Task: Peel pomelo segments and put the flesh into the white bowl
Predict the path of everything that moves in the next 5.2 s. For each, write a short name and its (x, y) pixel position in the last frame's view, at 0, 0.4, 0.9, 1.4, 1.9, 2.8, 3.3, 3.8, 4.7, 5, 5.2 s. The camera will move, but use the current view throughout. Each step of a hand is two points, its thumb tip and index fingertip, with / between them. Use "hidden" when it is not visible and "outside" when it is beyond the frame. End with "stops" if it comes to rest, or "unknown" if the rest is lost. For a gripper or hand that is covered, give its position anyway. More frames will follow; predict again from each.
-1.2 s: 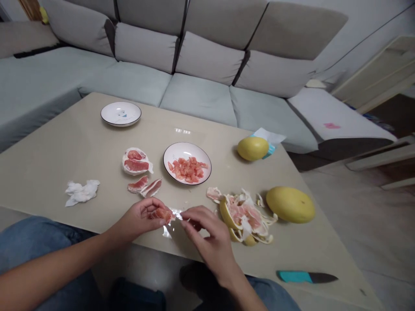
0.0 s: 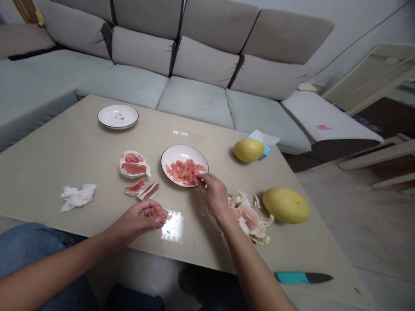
pink pomelo segment: (160, 213) (162, 215) (165, 227) (168, 231) (165, 226) (167, 229) (168, 236) stops
white membrane scrap: hidden hidden hidden (179, 235) (184, 232) (197, 211) stops
left hand: (165, 219)/(163, 214) (165, 222)/(163, 210) (168, 233)/(165, 222) (170, 238)/(168, 227) (165, 227)/(167, 217) (169, 234)/(169, 222) (173, 241)/(174, 235) (171, 238)/(174, 237) (172, 237)/(170, 237) (170, 232)/(168, 229) (170, 236)/(168, 231)
right hand: (198, 179)/(194, 178) (183, 212)/(178, 208) (172, 228)/(172, 230) (172, 236)/(175, 239) (183, 229)/(182, 233) (211, 219)/(201, 213) (178, 237)/(175, 231) (179, 237)/(172, 233) (191, 222)/(190, 230) (186, 226)/(182, 220) (175, 235)/(175, 225)

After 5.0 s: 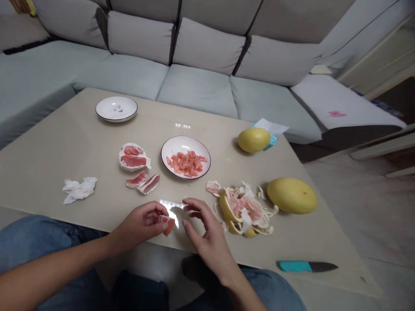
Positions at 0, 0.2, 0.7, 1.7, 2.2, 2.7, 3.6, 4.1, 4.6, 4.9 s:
left hand: (170, 223)/(168, 220) (170, 227)/(168, 222) (168, 228)/(167, 225) (166, 223)/(164, 218) (164, 215)/(164, 211) (163, 214)/(164, 211) (170, 226)/(170, 223) (168, 226)/(168, 220) (167, 224)/(171, 220) (168, 224)/(171, 216)
right hand: (186, 217)/(182, 211) (174, 226)/(174, 216) (174, 228)/(171, 227) (175, 224)/(175, 218) (179, 220)/(178, 214) (181, 218)/(179, 212) (174, 230)/(173, 222) (176, 228)/(174, 223) (183, 223)/(178, 217) (181, 225)/(177, 220)

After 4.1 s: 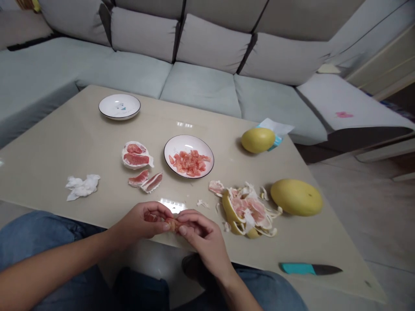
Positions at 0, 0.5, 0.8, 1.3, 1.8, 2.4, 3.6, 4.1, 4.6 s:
pink pomelo segment: (172, 225) (175, 225) (178, 225) (188, 224) (203, 213) (207, 212) (208, 214) (206, 214) (204, 213)
chunk of pomelo flesh: hidden (154, 216) (155, 215) (156, 216) (178, 172) hidden hidden hidden hidden
left hand: (172, 225)/(171, 219) (170, 224)/(174, 219) (172, 224)/(174, 215) (171, 227)/(174, 215) (190, 179)/(190, 175) (199, 195)/(201, 191) (201, 211)/(202, 214) (195, 206)/(195, 211) (195, 200)/(194, 206)
right hand: (180, 227)/(178, 222) (187, 223)/(182, 216) (184, 224)/(181, 219) (193, 218)/(187, 217) (204, 216)/(207, 202) (208, 217)/(216, 197) (206, 217)/(214, 196) (208, 218)/(206, 215) (204, 216)/(203, 213)

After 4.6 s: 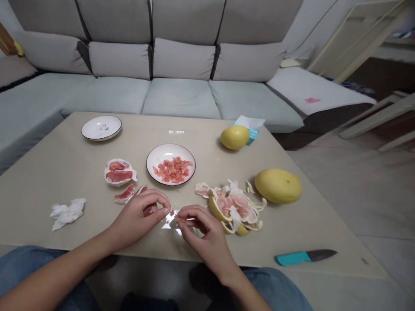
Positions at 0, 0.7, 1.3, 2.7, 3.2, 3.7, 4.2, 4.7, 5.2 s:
pink pomelo segment: (180, 219) (185, 214) (182, 212) (182, 202) (172, 210) (162, 219) (150, 229) (151, 232) (155, 227)
left hand: (168, 208)/(169, 214) (164, 169)/(168, 170) (168, 186)/(170, 188) (167, 191)/(167, 190) (164, 177)/(168, 174) (158, 185)/(168, 191) (150, 233)/(163, 214) (149, 233)/(165, 217) (154, 232)/(160, 221)
right hand: (181, 222)/(178, 219) (185, 215)/(183, 210) (185, 217)/(186, 203) (182, 198)/(180, 198) (178, 179)/(171, 178) (178, 212)/(172, 205) (153, 241)/(152, 224) (159, 240)/(153, 228) (162, 233)/(162, 221)

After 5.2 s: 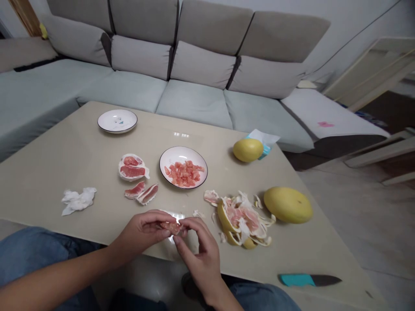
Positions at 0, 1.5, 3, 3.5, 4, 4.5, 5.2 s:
pink pomelo segment: (171, 227) (172, 237) (172, 236) (170, 231) (166, 239) (167, 243) (161, 227)
left hand: (171, 232)/(176, 222) (173, 243)/(177, 234) (172, 252)/(175, 230) (170, 245)/(173, 216) (172, 252)/(171, 230) (167, 243)/(172, 246) (168, 235)/(165, 225)
right hand: (177, 235)/(179, 223) (184, 250)/(179, 258) (181, 251)/(177, 258) (181, 258)/(178, 265) (185, 245)/(187, 247) (191, 250)/(188, 247) (203, 229)/(202, 226)

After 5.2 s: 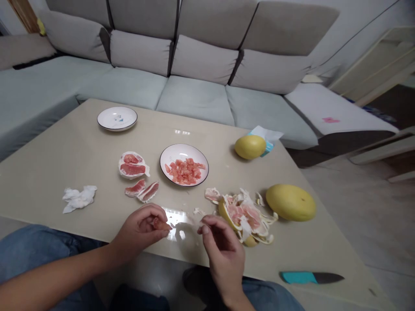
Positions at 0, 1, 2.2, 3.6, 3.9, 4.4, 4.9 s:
pink pomelo segment: (161, 225) (167, 231) (168, 237) (167, 235) (166, 236) stops
left hand: (168, 233)/(165, 224) (174, 240)/(171, 231) (172, 246)/(172, 242) (175, 242)/(171, 235) (174, 247)/(172, 240) (172, 248)/(170, 246) (181, 247)/(172, 241)
right hand: (204, 228)/(203, 224) (180, 235)/(174, 236) (179, 240)/(174, 242) (178, 241)/(172, 242) (180, 243)/(173, 247) (180, 245)/(173, 248) (178, 242)/(174, 248)

